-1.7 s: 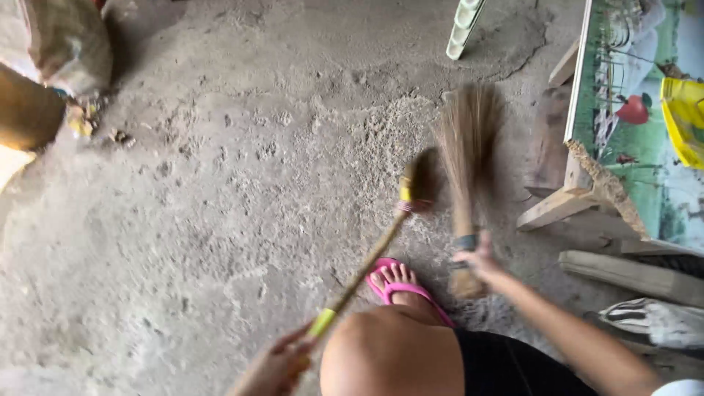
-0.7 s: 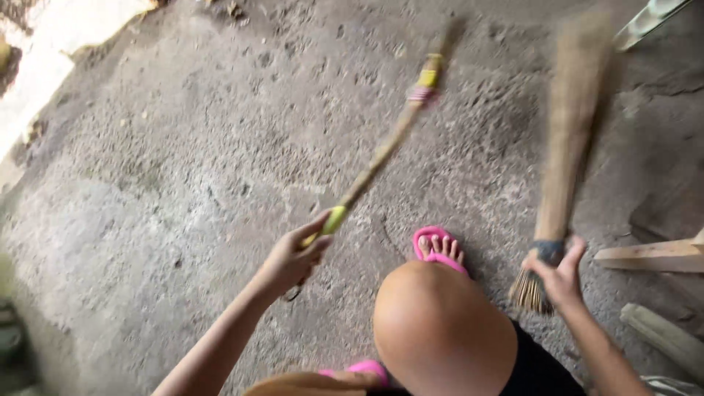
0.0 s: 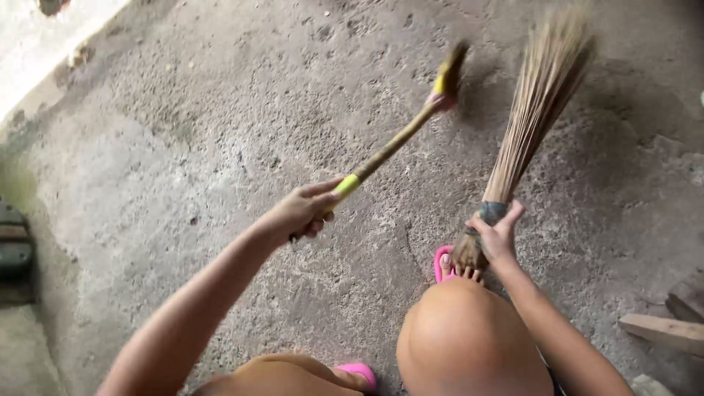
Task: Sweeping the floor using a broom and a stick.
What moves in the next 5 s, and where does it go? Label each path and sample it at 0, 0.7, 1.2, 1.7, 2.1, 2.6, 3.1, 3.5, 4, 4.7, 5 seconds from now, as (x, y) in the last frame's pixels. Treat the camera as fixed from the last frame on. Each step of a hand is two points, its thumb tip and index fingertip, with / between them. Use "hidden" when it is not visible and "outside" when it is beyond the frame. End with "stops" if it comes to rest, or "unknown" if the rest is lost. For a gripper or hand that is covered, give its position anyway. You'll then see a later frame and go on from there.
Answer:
bundled stick broom: (519, 145) (408, 101) (425, 20) outside outside outside outside outside outside outside outside
wooden stick with yellow tape: (391, 148) (312, 76) (243, 12) (27, 121) outside outside outside outside outside outside outside
left hand: (331, 193)/(339, 174) (276, 113)/(283, 112) (215, 77)/(205, 70) (37, 163)/(37, 183) outside outside/(40, 14) outside outside outside outside outside
right hand: (465, 219)/(496, 195) (394, 170)/(415, 145) (421, 73)/(418, 90) outside (193, 13)/(239, 12) outside outside outside outside outside outside

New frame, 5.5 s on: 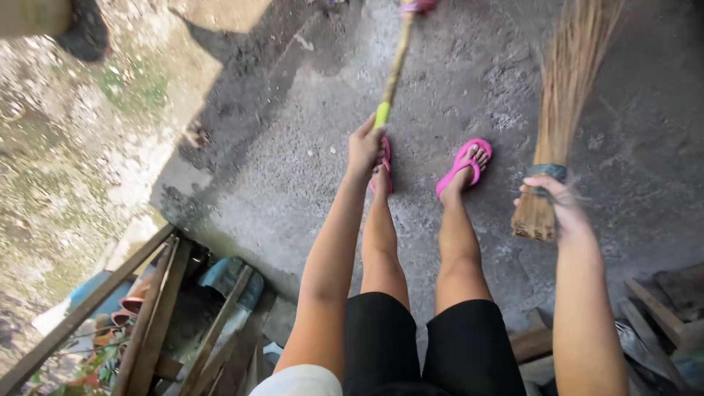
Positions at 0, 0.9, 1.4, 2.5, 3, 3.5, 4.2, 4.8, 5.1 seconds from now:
bundled stick broom: (558, 116) (447, 101) (378, 106) (298, 155) (333, 145) (281, 220) (163, 293) (172, 258) (260, 156)
wooden stick with yellow tape: (396, 66) (391, 113) (346, 109) (255, 184) (243, 197) (258, 213) (256, 228) (283, 227) (290, 197)
left hand: (385, 126)/(379, 110) (356, 172)/(359, 160) (315, 170)/(313, 153) (281, 208)/(281, 211) (276, 217)/(272, 217) (289, 282)/(282, 263) (192, 289)/(199, 288) (199, 263)/(208, 263) (275, 172)/(285, 174)
right hand: (526, 181)/(540, 168) (399, 162)/(433, 136) (353, 151)/(363, 145) (323, 191)/(325, 168) (353, 198)/(358, 198) (298, 282)/(295, 268) (271, 290)/(283, 267) (285, 284)/(290, 279) (285, 264)/(290, 259)

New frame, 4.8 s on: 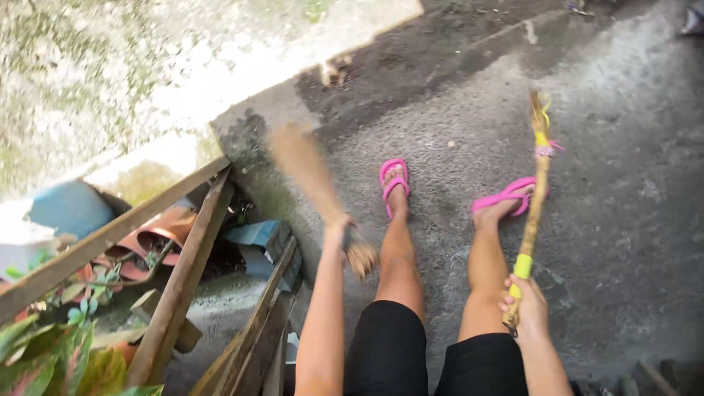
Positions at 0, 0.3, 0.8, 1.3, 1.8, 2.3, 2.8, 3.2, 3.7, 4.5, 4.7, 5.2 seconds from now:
bundled stick broom: (319, 196) (496, 118) (503, 158) (688, 134) (580, 34) outside outside outside outside outside outside outside
wooden stick with yellow tape: (535, 209) (560, 178) (662, 223) outside (680, 226) outside outside outside outside outside outside outside
left hand: (356, 214)/(362, 216) (514, 143)/(515, 149) (519, 150)/(531, 163) (626, 125)/(631, 116) (585, 40)/(563, 34) outside outside outside outside outside outside outside
right hand: (515, 275)/(514, 271) (517, 252)/(515, 248) (608, 275)/(603, 272) (668, 308)/(658, 300) (632, 266)/(625, 267) (696, 229)/(678, 219) outside outside outside outside outside outside

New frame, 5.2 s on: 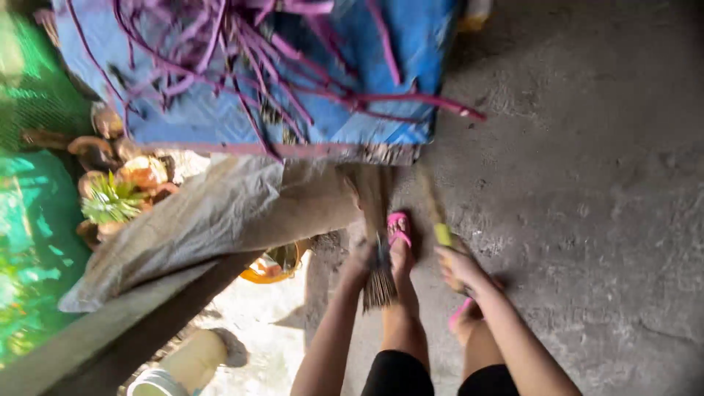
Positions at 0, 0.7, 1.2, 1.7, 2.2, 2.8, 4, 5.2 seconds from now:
bundled stick broom: (374, 225) (511, 64) (591, 9) outside outside outside outside (641, 205)
wooden stick with yellow tape: (436, 209) outside outside outside outside outside (697, 58) (519, 191)
left hand: (382, 231)/(386, 232) (545, 101)/(529, 111) (595, 38)/(557, 52) outside outside outside outside (577, 185)/(573, 174)
right hand: (437, 246)/(439, 238) outside outside outside outside outside outside (575, 144)/(572, 141)

